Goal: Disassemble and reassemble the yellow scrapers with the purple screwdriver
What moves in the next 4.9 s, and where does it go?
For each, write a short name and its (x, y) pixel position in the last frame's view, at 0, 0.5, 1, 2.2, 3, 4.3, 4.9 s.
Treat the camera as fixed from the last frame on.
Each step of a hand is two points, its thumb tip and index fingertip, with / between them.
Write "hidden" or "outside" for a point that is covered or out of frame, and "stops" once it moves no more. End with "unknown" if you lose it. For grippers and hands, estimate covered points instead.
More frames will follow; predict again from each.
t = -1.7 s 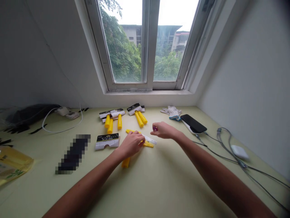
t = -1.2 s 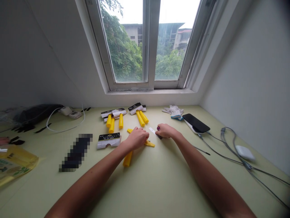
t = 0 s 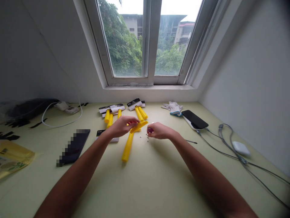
purple screwdriver: (171, 136) (165, 136) (170, 135) (167, 134) (184, 135) (184, 132) (184, 132)
yellow scraper: (130, 142) (129, 146) (126, 146) (124, 145) stops
yellow clamp plate: (140, 125) (137, 133) (140, 144) (137, 142) stops
metal scraper blade: hidden (153, 124) (153, 124) hidden (155, 125) (162, 127) (160, 131)
left hand: (137, 124)/(139, 124) (137, 134)/(138, 136) (141, 140)/(142, 138) (129, 151)/(132, 145) (146, 138)/(148, 142) (147, 132)/(149, 135) (146, 136)/(148, 138)
right hand: (149, 135)/(150, 135) (144, 135)/(146, 137) (149, 135)/(150, 136) (145, 134)/(143, 132) (158, 129)/(160, 129) (164, 133)/(160, 132) (154, 136)/(151, 135)

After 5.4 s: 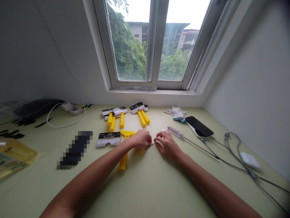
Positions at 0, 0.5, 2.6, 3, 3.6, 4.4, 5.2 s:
yellow scraper: (144, 115) (144, 115) (144, 115) (144, 115) (144, 115) (148, 107) (141, 131)
black and white cardboard sleeve: hidden hidden (136, 108) (136, 108) (136, 108) (144, 102) (134, 115)
black and white cardboard sleeve: (109, 139) (109, 139) (109, 139) (109, 139) (105, 141) (103, 138) (104, 139)
right hand: (157, 142)/(155, 142) (156, 140)/(156, 141) (168, 145)/(162, 141) (169, 145)/(162, 142) (160, 136)/(155, 135) (148, 112)/(149, 109) (148, 135)/(148, 139)

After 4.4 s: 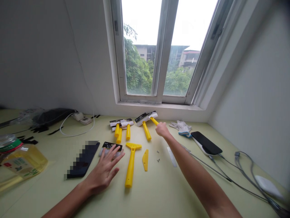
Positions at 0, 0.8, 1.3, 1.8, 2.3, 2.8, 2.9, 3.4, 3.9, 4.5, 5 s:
yellow scraper: (154, 121) (149, 145) (151, 153) (147, 156) (148, 158) (149, 164) (150, 164) (148, 161) (152, 159) (158, 137) (167, 129)
black and white cardboard sleeve: (150, 116) (143, 129) (151, 134) (152, 139) (155, 141) (160, 147) (160, 148) (157, 146) (158, 145) (158, 146) (111, 147)
left hand: (118, 168)/(125, 154) (150, 138)/(152, 140) (151, 139)/(154, 145) (150, 140)/(154, 149) (152, 140)/(157, 152) (157, 143)/(160, 152) (156, 143)/(160, 151) (154, 143)/(156, 146) (155, 146)/(156, 146) (157, 147)/(157, 144) (111, 145)/(106, 136)
right hand: (154, 126)/(154, 123) (156, 149)/(156, 153) (158, 133)/(157, 132) (163, 132)/(159, 133) (163, 137)/(160, 140) (167, 145)/(159, 141) (167, 143)/(159, 140) (162, 139)/(156, 138) (162, 137)/(162, 138) (164, 129)/(163, 126) (177, 119)/(178, 118)

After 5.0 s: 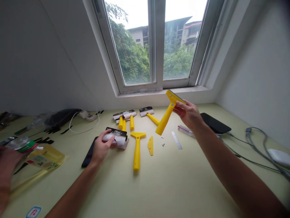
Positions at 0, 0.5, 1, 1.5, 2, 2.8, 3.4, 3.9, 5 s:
purple screwdriver: (194, 135) (194, 135) (194, 135) (193, 135) (185, 112) (204, 104) (195, 109) stops
yellow scraper: (137, 150) (137, 150) (137, 150) (137, 150) (137, 150) (137, 150) (137, 150) (137, 146) (138, 137)
yellow scraper: (168, 113) (165, 120) (155, 128) (145, 125) (144, 134) (153, 148) (157, 188) (160, 180) (160, 180)
left hand: (115, 135)/(110, 128) (114, 140)/(115, 137) (153, 129)/(156, 127) (146, 117)/(151, 118) (147, 116)/(148, 118) (159, 131)/(153, 128) (164, 166)/(164, 157) (139, 161)/(143, 148) (153, 156)/(155, 146)
right hand: (177, 102)/(179, 100) (171, 106)/(174, 101) (161, 111)/(163, 105) (188, 134)/(187, 130) (196, 102)/(205, 95) (229, 90)/(228, 85) (213, 93)/(214, 89) (213, 92)/(214, 88) (211, 92)/(211, 89)

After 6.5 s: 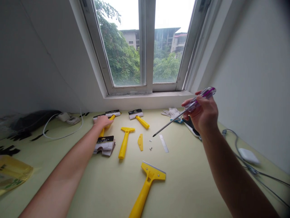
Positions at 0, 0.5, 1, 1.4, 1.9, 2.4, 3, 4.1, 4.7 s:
purple screwdriver: (184, 112) (184, 114) (182, 112) (182, 113) (182, 113) (184, 111) (183, 111) (189, 109) (190, 109)
yellow scraper: (125, 142) (125, 142) (125, 142) (125, 142) (133, 144) (133, 138) stops
yellow clamp plate: (140, 142) (140, 142) (140, 142) (140, 142) (140, 142) (142, 139) (143, 134) stops
metal scraper blade: (164, 144) (164, 144) (164, 144) (164, 144) (164, 144) (164, 144) (164, 144) (164, 144) (164, 133)
yellow scraper in cardboard sleeve: (139, 119) (140, 119) (126, 118) (123, 120) stops
left hand: (113, 120)/(108, 121) (144, 126)/(148, 124) (131, 122)/(130, 119) (126, 123)/(128, 120) (138, 142)/(136, 139) (144, 146)/(143, 147) (149, 146)/(152, 145) (157, 142)/(162, 147) (157, 132)/(165, 133)
right hand: (197, 97)/(198, 94) (199, 97)/(199, 95) (194, 97)/(195, 96) (194, 97)/(196, 96) (194, 97)/(195, 96) (197, 96)/(199, 95) (195, 97)/(197, 96) (202, 94)/(203, 95) (204, 94)/(205, 94)

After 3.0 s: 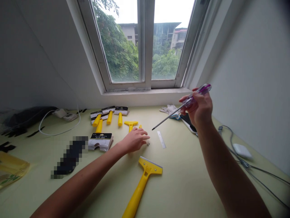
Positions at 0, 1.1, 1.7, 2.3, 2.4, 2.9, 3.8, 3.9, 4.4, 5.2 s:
purple screwdriver: (181, 107) (187, 106) (188, 105) (187, 106) (187, 105) (188, 105) (186, 107) (186, 108) (166, 131) (159, 126)
metal scraper blade: (161, 139) (161, 139) (162, 130) stops
small silver screw: (148, 144) (148, 144) (148, 144) (148, 144) (148, 144) (150, 141) (153, 136) stops
yellow scraper: (141, 184) (141, 184) (141, 184) (141, 184) (141, 184) (141, 184) (141, 184) (141, 184) (133, 172) (133, 170)
left hand: (146, 142)/(150, 141) (154, 138)/(159, 143) (155, 129)/(163, 130) (150, 133)/(152, 137) (150, 131)/(153, 135) (154, 147)/(161, 146) (152, 137)/(155, 136) (150, 142)/(151, 143) (144, 160)/(148, 151) (144, 157)/(147, 149)
right hand: (193, 93)/(195, 92) (201, 90)/(202, 91) (202, 90)/(203, 91) (203, 89)/(203, 90) (203, 90)/(203, 90) (202, 90)/(203, 90) (198, 92)/(199, 91) (197, 92)/(198, 90) (162, 114)/(167, 103) (162, 113)/(165, 108)

